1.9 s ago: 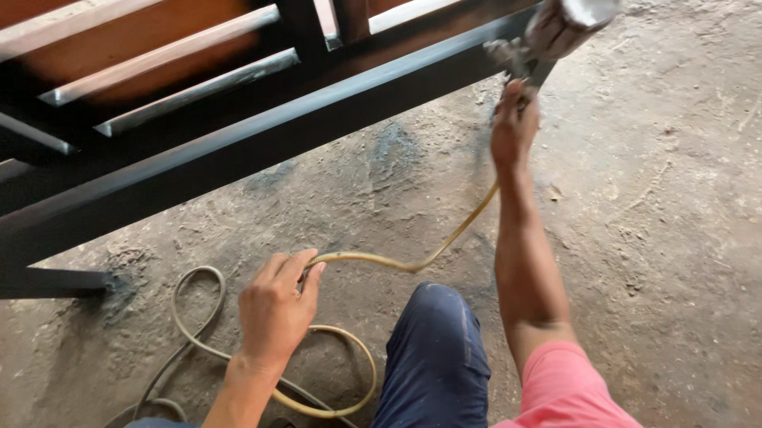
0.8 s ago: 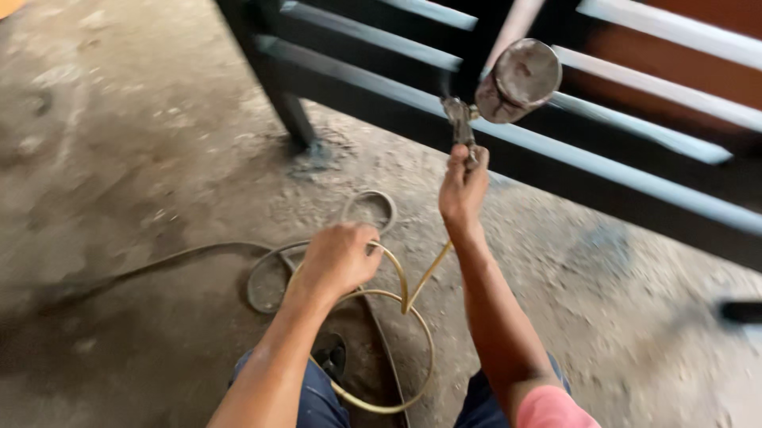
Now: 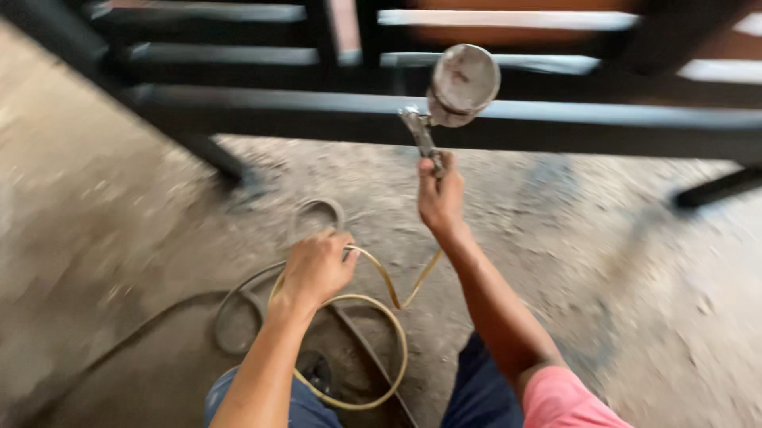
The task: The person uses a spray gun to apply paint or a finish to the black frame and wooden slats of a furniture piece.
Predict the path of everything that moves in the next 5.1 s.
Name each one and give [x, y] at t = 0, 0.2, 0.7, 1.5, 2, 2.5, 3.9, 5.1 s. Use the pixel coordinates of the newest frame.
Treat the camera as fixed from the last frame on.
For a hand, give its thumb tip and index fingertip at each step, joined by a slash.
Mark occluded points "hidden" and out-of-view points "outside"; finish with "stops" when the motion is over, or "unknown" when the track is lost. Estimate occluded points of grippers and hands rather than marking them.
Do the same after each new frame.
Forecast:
metal spray gun with paint cup: [441, 114] [552, 128] outside outside [665, 141] [451, 106] [588, 143] outside
long yellow air hose: [352, 248] [397, 250] [530, 267] [575, 283] [453, 253] [340, 246] [413, 244] [573, 271]
left hand: [358, 254]/[350, 246] [399, 256]/[394, 246] [521, 271]/[525, 260] [573, 290]/[578, 271] [456, 258]/[454, 240] [347, 246]/[337, 234] [416, 249]/[410, 239] [570, 279]/[569, 265]
right hand: [422, 158]/[431, 156] [521, 171]/[524, 178] [751, 175]/[729, 193] outside [625, 177]/[614, 189] [435, 147]/[438, 157] [555, 181]/[555, 190] outside

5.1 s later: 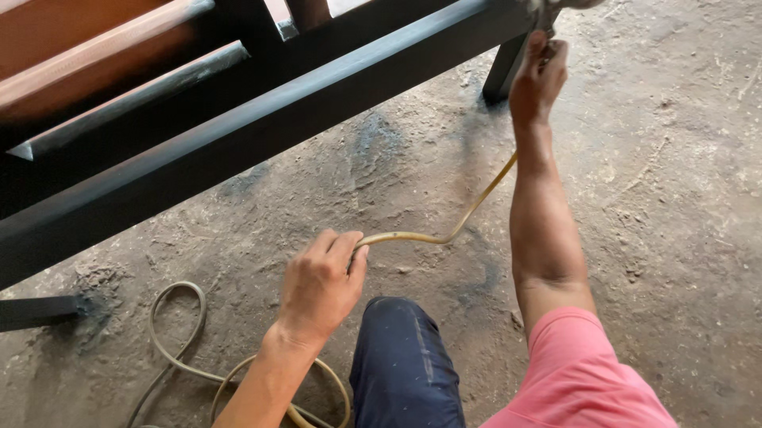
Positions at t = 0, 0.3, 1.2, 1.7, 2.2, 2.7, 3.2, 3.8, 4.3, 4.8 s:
metal spray gun with paint cup: [550, 12] [572, 13] [460, 15] [250, 204] [254, 236] [192, 134] [343, 78] [287, 234] [289, 234] [287, 241]
long yellow air hose: [364, 240] [364, 239] [261, 285] [176, 318] [171, 326] [208, 286] [242, 270] [248, 287] [200, 296] [201, 300]
left hand: [365, 249]/[359, 237] [366, 248]/[360, 237] [265, 289]/[255, 278] [266, 269]/[251, 243] [263, 287]/[269, 263] [206, 287]/[198, 290] [252, 261]/[242, 261] [227, 239]/[253, 254] [292, 288]/[290, 268] [294, 298]/[300, 270]
right hand: [540, 36]/[534, 55] [565, 23]/[559, 37] [431, 67]/[441, 91] [300, 240]/[289, 229] [288, 283]/[290, 273] [205, 196]/[223, 190] [330, 148]/[334, 154] [288, 294]/[290, 269] [310, 279]/[302, 260] [314, 287]/[306, 266]

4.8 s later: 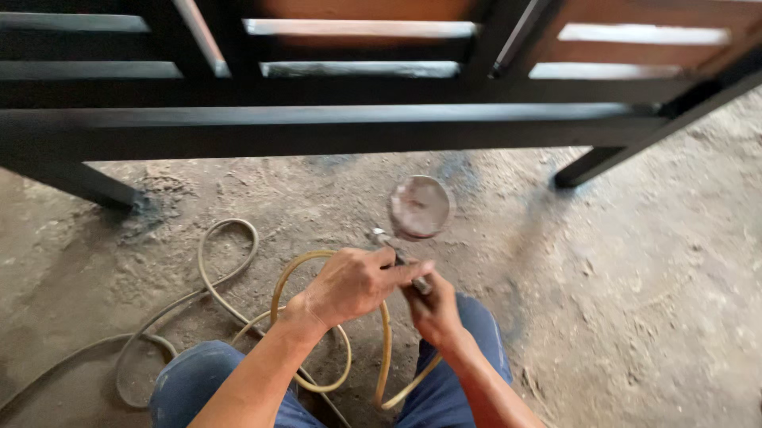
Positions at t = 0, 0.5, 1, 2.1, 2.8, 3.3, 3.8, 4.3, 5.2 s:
metal spray gun with paint cup: [407, 233] [544, 132] [344, 107] [416, 26] [428, 12] [527, 78] [340, 90] [518, 84] [432, 59]
long yellow air hose: [324, 254] [317, 283] [297, 245] [315, 236] [318, 235] [321, 232] [315, 233] [325, 247] [309, 227]
left hand: [409, 285]/[425, 262] [316, 285]/[311, 278] [291, 236]/[283, 236] [309, 231]/[304, 228] [312, 231]/[307, 229] [316, 232]/[314, 225] [310, 228]/[313, 225] [331, 246]/[322, 238] [315, 232]/[300, 225]
right hand: [402, 283]/[403, 262] [506, 171]/[489, 176] [344, 165]/[347, 172] [417, 58]/[414, 103] [432, 36]/[423, 86] [489, 122]/[476, 129] [336, 148]/[345, 155] [475, 143]/[475, 154] [401, 130]/[410, 139]

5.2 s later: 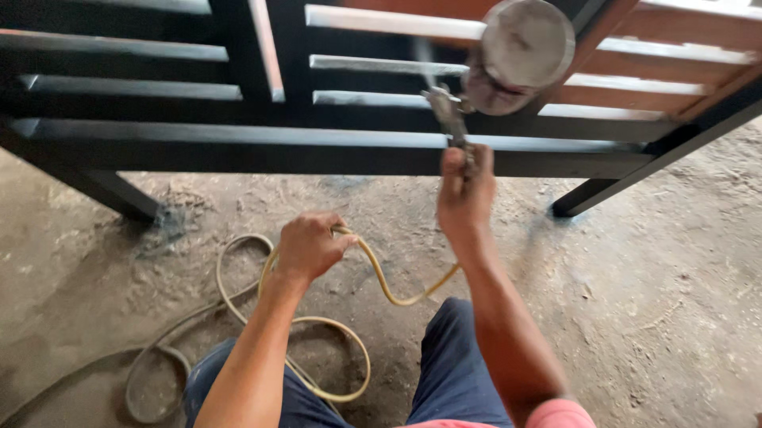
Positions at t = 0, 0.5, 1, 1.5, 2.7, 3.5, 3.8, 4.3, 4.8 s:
metal spray gun with paint cup: [479, 93] [526, 56] [452, 27] [563, 30] [400, 94] [511, 90] [398, 74] [549, 69] [436, 31]
long yellow air hose: [350, 234] [366, 233] [367, 230] [375, 235] [319, 226] [336, 228] [332, 222] [339, 224] [340, 217]
left hand: [356, 239]/[341, 233] [367, 236]/[362, 226] [367, 234]/[362, 226] [375, 237]/[369, 226] [320, 220]/[312, 215] [334, 225]/[329, 216] [329, 220]/[323, 201] [340, 223]/[332, 214] [336, 216]/[332, 208]
right hand: [449, 149]/[452, 158] [534, 85]/[514, 122] [466, 39]/[457, 81] [574, 35]/[554, 86] [378, 151]/[385, 154] [481, 138]/[478, 147] [391, 135]/[395, 141] [514, 128]/[507, 140] [424, 92]/[428, 109]

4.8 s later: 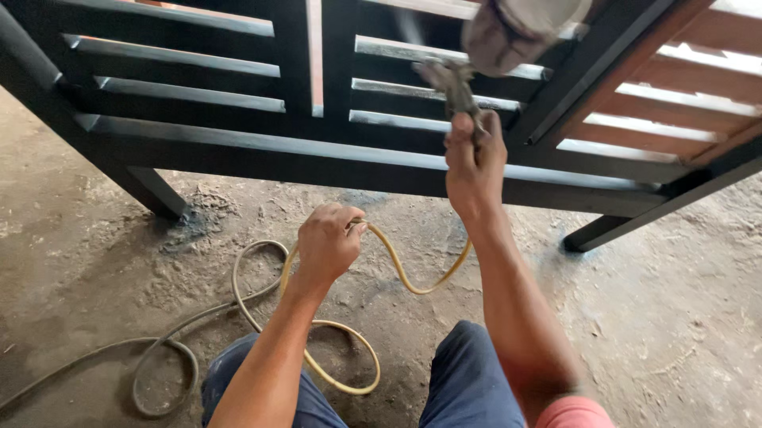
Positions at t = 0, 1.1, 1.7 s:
metal spray gun with paint cup: [481, 59] [574, 25] [511, 5]
long yellow air hose: [367, 226] [402, 229] [382, 220]
left hand: [364, 224]/[360, 217] [401, 231]/[397, 223] [382, 222]/[377, 216]
right hand: [465, 112]/[465, 129] [596, 27]/[572, 65] outside/[520, 38]

